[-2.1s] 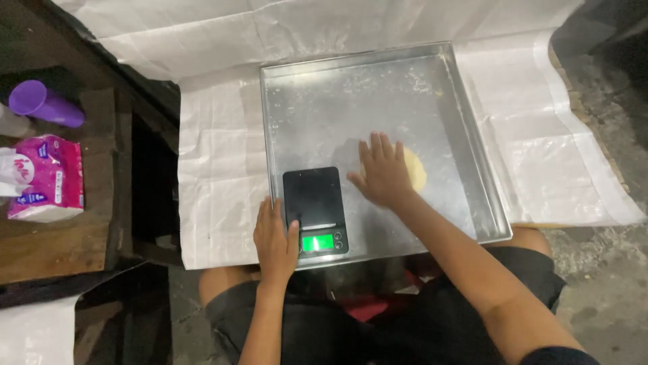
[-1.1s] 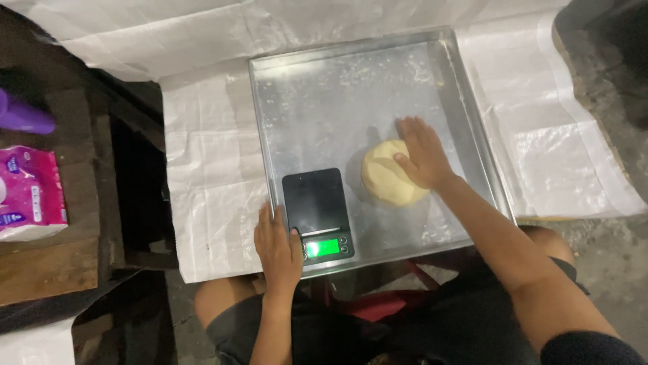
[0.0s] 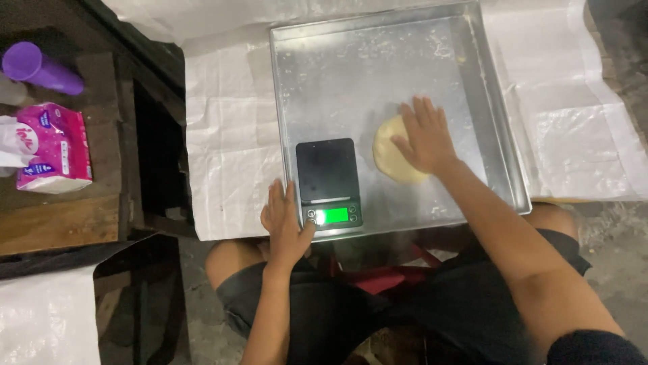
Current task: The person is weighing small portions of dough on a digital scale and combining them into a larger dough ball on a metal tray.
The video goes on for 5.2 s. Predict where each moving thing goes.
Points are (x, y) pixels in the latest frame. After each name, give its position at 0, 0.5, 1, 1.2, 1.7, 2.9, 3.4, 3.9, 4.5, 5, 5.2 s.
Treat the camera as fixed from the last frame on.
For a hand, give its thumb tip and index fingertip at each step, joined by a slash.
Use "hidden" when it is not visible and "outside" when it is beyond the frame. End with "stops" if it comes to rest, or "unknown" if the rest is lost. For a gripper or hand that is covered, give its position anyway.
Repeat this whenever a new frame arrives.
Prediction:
large pale yellow dough ball: (406, 149) (405, 149) (410, 149) (409, 150) (405, 149) (410, 150) (416, 164) (407, 171) (447, 195) (430, 180) (427, 176)
left hand: (309, 223)/(291, 182) (302, 214)/(280, 186) (309, 200)/(284, 176) (308, 197)/(281, 176) (347, 214)/(342, 203) (387, 226)/(389, 225) (387, 226)/(385, 227) (393, 231)/(386, 228) (388, 225)/(385, 226) stops
right hand: (392, 140)/(402, 106) (390, 138)/(403, 109) (368, 142)/(376, 111) (364, 141)/(372, 111) (394, 121)/(409, 106) (364, 139)/(378, 120) (407, 227)/(405, 186) (411, 166)/(435, 151) (446, 198)/(459, 170) (377, 175)/(381, 164) (372, 152)/(374, 145)

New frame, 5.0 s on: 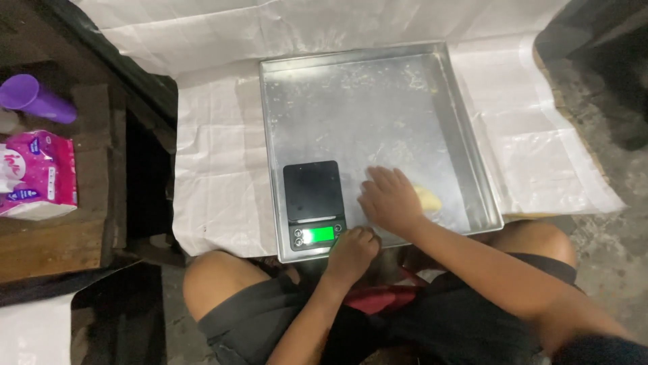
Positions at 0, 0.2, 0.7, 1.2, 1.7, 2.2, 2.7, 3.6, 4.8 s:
large pale yellow dough ball: (410, 199) (407, 195) (395, 203) (412, 203) (412, 199) (401, 198) (394, 204) (385, 207) (389, 214)
right hand: (360, 196)/(364, 185) (355, 174)/(357, 168) (404, 211)/(412, 181) (398, 223)/(408, 182) (359, 197)/(358, 179) (405, 216)/(424, 192) (376, 240)/(369, 194) (363, 190)/(368, 178) (387, 243)/(370, 206)

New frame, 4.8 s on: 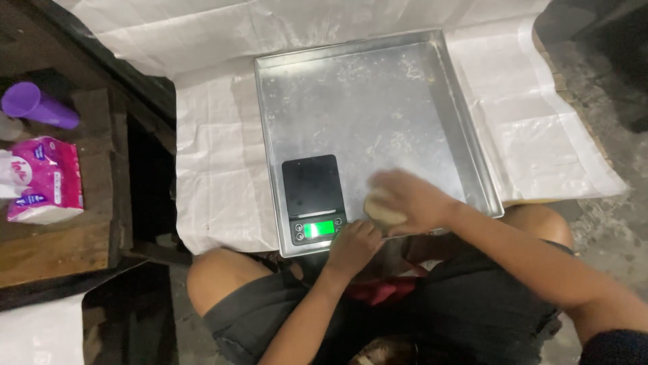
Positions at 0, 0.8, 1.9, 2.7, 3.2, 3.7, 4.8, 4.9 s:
large pale yellow dough ball: (387, 205) (392, 199) (380, 204) (384, 198) (385, 200) (395, 191) (404, 200) (395, 198)
left hand: (380, 240)/(370, 242) (371, 236)/(373, 238) (388, 242)/(373, 239) (409, 226)/(377, 179) (383, 196)/(361, 171) (377, 178)/(379, 162) (404, 202)/(391, 173) (405, 234)/(389, 222)
right hand: (385, 234)/(367, 198) (394, 184)/(404, 160) (369, 188)/(365, 179) (385, 175)/(380, 168) (399, 173)/(397, 170) (386, 192)/(393, 176) (407, 178)/(404, 152) (391, 189)/(383, 170)

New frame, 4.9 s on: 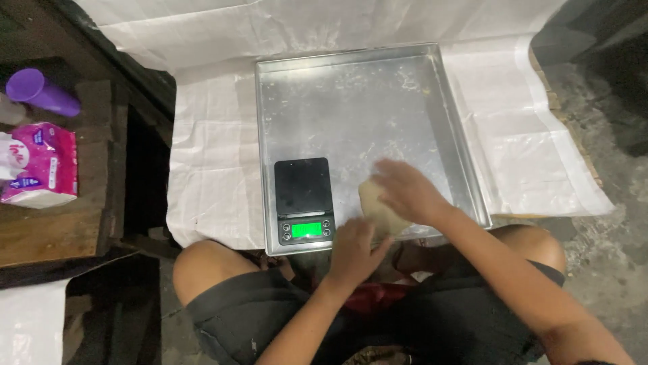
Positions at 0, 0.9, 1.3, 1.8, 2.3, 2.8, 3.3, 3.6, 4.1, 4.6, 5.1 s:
large pale yellow dough ball: (384, 206) (381, 202) (381, 203) (379, 203) (376, 201) (371, 204) (372, 203) (376, 202) stops
left hand: (391, 242)/(376, 229) (381, 233)/(368, 238) (376, 230)/(370, 238) (367, 242)/(365, 237) (366, 258)/(365, 246) (359, 253)/(362, 247) (359, 256)/(361, 250) (381, 238)/(376, 229) (406, 219)/(402, 188) (407, 220)/(406, 189) (383, 225)/(380, 197)
right hand: (380, 197)/(373, 177) (391, 176)/(387, 172) (379, 164)/(367, 159) (373, 205)/(376, 163) (346, 209)/(346, 183) (355, 175)/(358, 155) (385, 152)/(369, 142) (400, 185)/(395, 181) (409, 187)/(410, 180) (412, 195)/(411, 192) (414, 198)/(413, 183)

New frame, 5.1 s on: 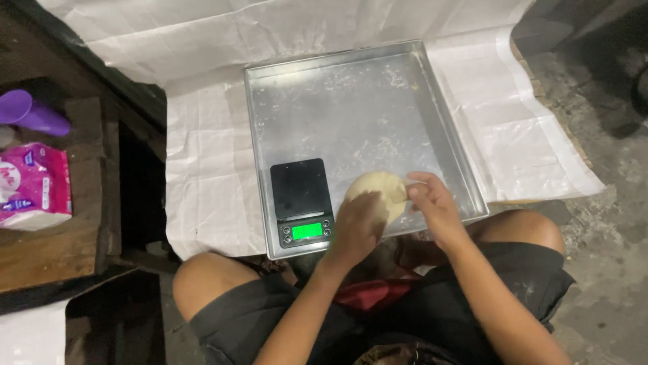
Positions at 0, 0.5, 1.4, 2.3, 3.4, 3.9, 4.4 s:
small piece of dough: (411, 185) (311, 195) (304, 200) stops
left hand: (383, 219)/(378, 193) (255, 208)/(240, 195) (266, 205)/(262, 197) stops
right hand: (412, 191)/(410, 176) (313, 191)/(311, 178) (405, 190)/(408, 188) (407, 189)/(410, 194) (432, 187)/(431, 186) (318, 193)/(319, 194) (350, 179)/(353, 180)

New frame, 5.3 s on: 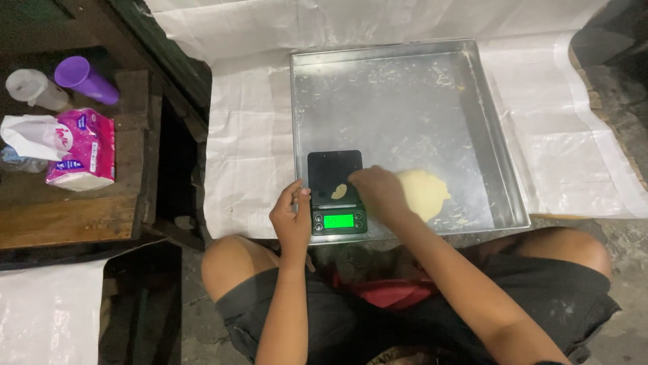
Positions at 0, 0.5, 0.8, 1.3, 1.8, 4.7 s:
right hand: (358, 185)/(354, 185) (405, 174)/(401, 167) (444, 189)/(442, 183) (443, 197)/(444, 198) (460, 191)/(456, 192) (624, 273)/(621, 269)

